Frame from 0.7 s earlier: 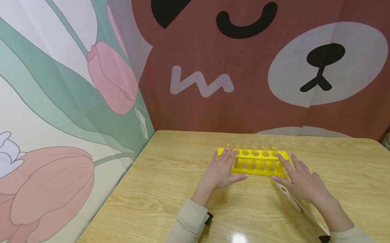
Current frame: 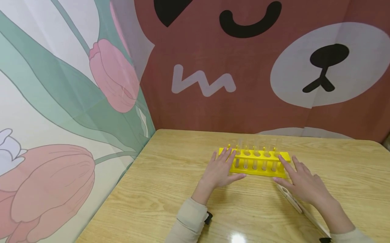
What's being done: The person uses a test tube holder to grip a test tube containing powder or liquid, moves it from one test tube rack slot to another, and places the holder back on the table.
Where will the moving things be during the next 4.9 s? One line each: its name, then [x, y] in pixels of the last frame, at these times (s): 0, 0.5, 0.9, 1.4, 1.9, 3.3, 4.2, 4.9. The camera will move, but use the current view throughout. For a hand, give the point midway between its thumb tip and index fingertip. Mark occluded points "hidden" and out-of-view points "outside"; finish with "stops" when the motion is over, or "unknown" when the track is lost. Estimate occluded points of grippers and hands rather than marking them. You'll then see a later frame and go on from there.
right hand: [278, 167] [278, 167] [278, 168] [278, 169] [278, 168] [277, 169] [279, 176] [283, 180]

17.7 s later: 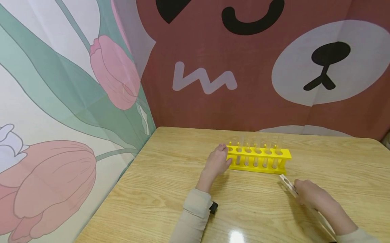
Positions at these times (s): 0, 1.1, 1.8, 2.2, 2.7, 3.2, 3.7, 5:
wooden test tube holder: [297, 194] [297, 194] [296, 193] [296, 191] [295, 190] [295, 190] [294, 189] [290, 187]
right hand: [300, 197] [299, 197] [298, 195] [297, 194] [295, 193] [294, 192] [293, 191] [289, 189]

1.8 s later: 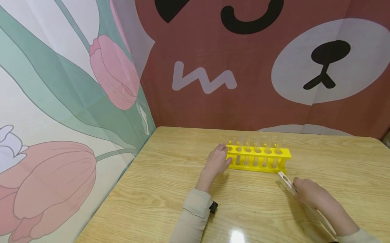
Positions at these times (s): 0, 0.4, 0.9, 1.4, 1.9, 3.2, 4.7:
wooden test tube holder: [296, 192] [296, 190] [295, 189] [295, 189] [294, 189] [290, 186] [287, 184]
right hand: [298, 195] [297, 193] [295, 192] [294, 191] [293, 191] [289, 189] [286, 187]

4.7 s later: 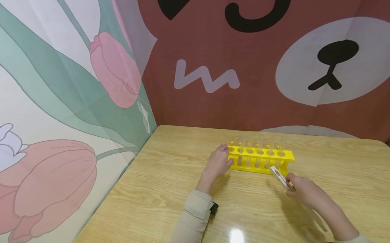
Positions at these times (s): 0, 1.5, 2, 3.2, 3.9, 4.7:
wooden test tube holder: [289, 187] [287, 184] [287, 182] [285, 179] stops
right hand: [288, 190] [286, 186] [287, 183] [283, 177] stops

